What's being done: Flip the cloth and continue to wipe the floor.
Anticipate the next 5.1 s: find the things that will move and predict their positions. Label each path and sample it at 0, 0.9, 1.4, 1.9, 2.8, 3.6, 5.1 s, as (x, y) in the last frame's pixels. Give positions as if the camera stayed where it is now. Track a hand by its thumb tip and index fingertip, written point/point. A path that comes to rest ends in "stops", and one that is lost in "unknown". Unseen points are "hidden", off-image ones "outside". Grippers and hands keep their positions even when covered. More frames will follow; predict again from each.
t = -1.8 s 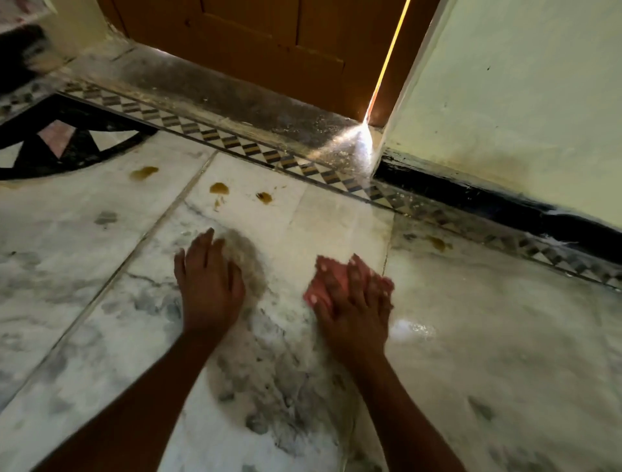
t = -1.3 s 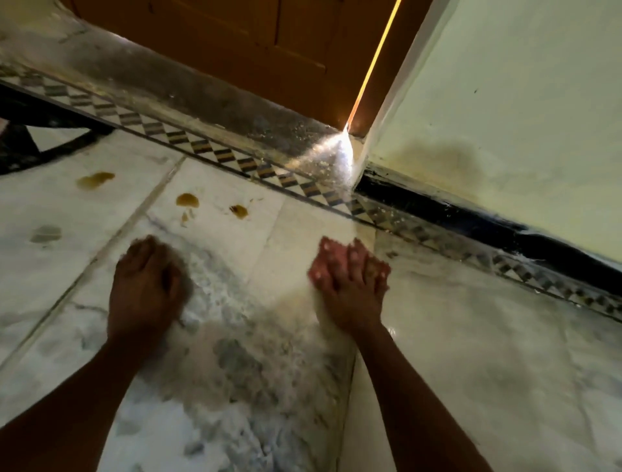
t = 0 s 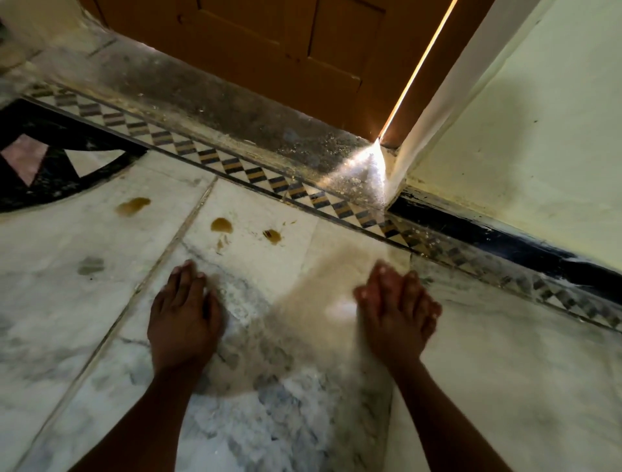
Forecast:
pink cleaning cloth: (397, 296) (296, 267) (279, 268) (269, 283) (242, 292) (227, 216) (237, 214)
left hand: (208, 296)/(196, 276) (212, 293)/(189, 266) (210, 291)/(189, 265) (196, 302)/(194, 278) (110, 308)/(107, 269) (109, 305)/(106, 266) (108, 300)/(102, 264)
right hand: (368, 291)/(393, 268) (264, 283)/(282, 248) (245, 287)/(254, 251) (230, 310)/(241, 265) (231, 276)/(254, 258) (192, 221)/(213, 196) (199, 204)/(223, 183)

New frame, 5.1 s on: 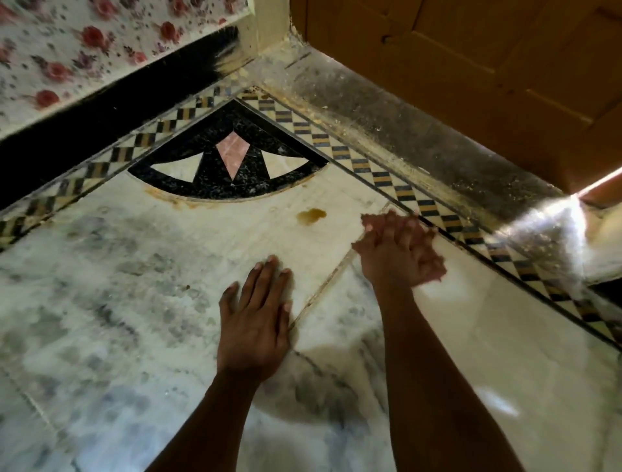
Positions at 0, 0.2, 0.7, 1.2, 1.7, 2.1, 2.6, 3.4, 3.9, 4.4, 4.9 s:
pink cleaning cloth: (403, 247) (370, 285) (353, 250) (346, 230) (319, 216) (284, 171) (255, 153) (273, 158) (331, 181) (388, 221) (395, 263)
left hand: (285, 306)/(284, 269) (283, 301)/(265, 267) (243, 237)/(218, 213) stops
right hand: (369, 228)/(394, 210) (337, 294)/(346, 258) (324, 244)/(343, 217) (319, 233)/(324, 208) (293, 220)/(303, 191) (250, 174)/(261, 146) (225, 158)/(232, 131) (247, 163)/(253, 140) (297, 181)/(314, 158) (358, 205)/(378, 191) (365, 241)/(389, 229)

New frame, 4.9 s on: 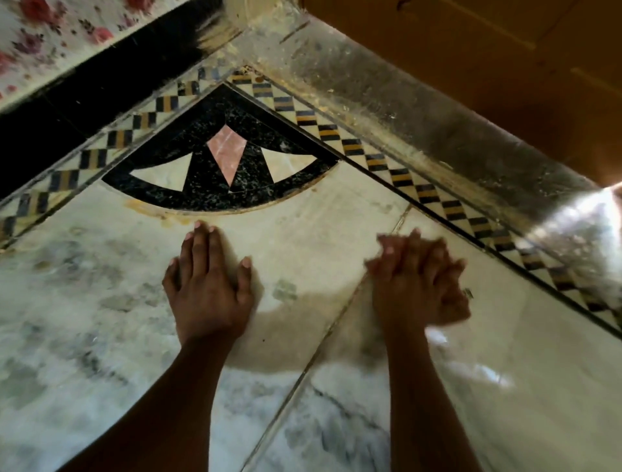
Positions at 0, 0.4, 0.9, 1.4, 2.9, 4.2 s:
pink cleaning cloth: (420, 277) (363, 318) (312, 345) (353, 345) (410, 296) (430, 357)
left hand: (241, 260)/(208, 229) (243, 261)/(211, 230) (198, 350)/(179, 312) (201, 344)/(180, 304) (202, 345)/(181, 306) (303, 428)/(299, 376)
right hand: (385, 254)/(410, 236) (334, 318)/(343, 281) (283, 358)/(273, 323) (321, 348)/(323, 306) (378, 284)/(390, 257) (404, 370)/(400, 331)

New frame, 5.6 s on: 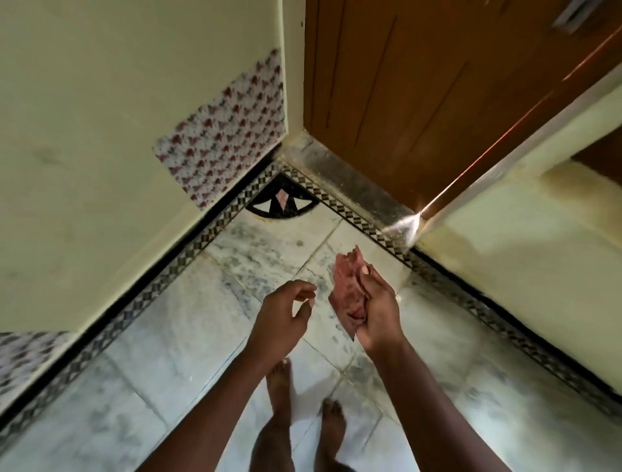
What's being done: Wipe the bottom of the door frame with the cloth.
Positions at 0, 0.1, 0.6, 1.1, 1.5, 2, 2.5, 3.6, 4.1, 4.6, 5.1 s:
pink cleaning cloth: (349, 291) (358, 293) (448, 281) (556, 263) outside (606, 194) (604, 207) outside outside outside outside
left hand: (307, 301)/(315, 290) (319, 314)/(329, 295) (404, 318)/(415, 305) (542, 188)/(561, 175) (566, 58)/(590, 34) (570, 174)/(596, 124) (570, 197)/(577, 152) outside outside outside outside
right hand: (357, 272)/(347, 261) (373, 272)/(357, 260) (492, 258)/(443, 239) outside/(562, 178) outside outside outside outside outside outside outside

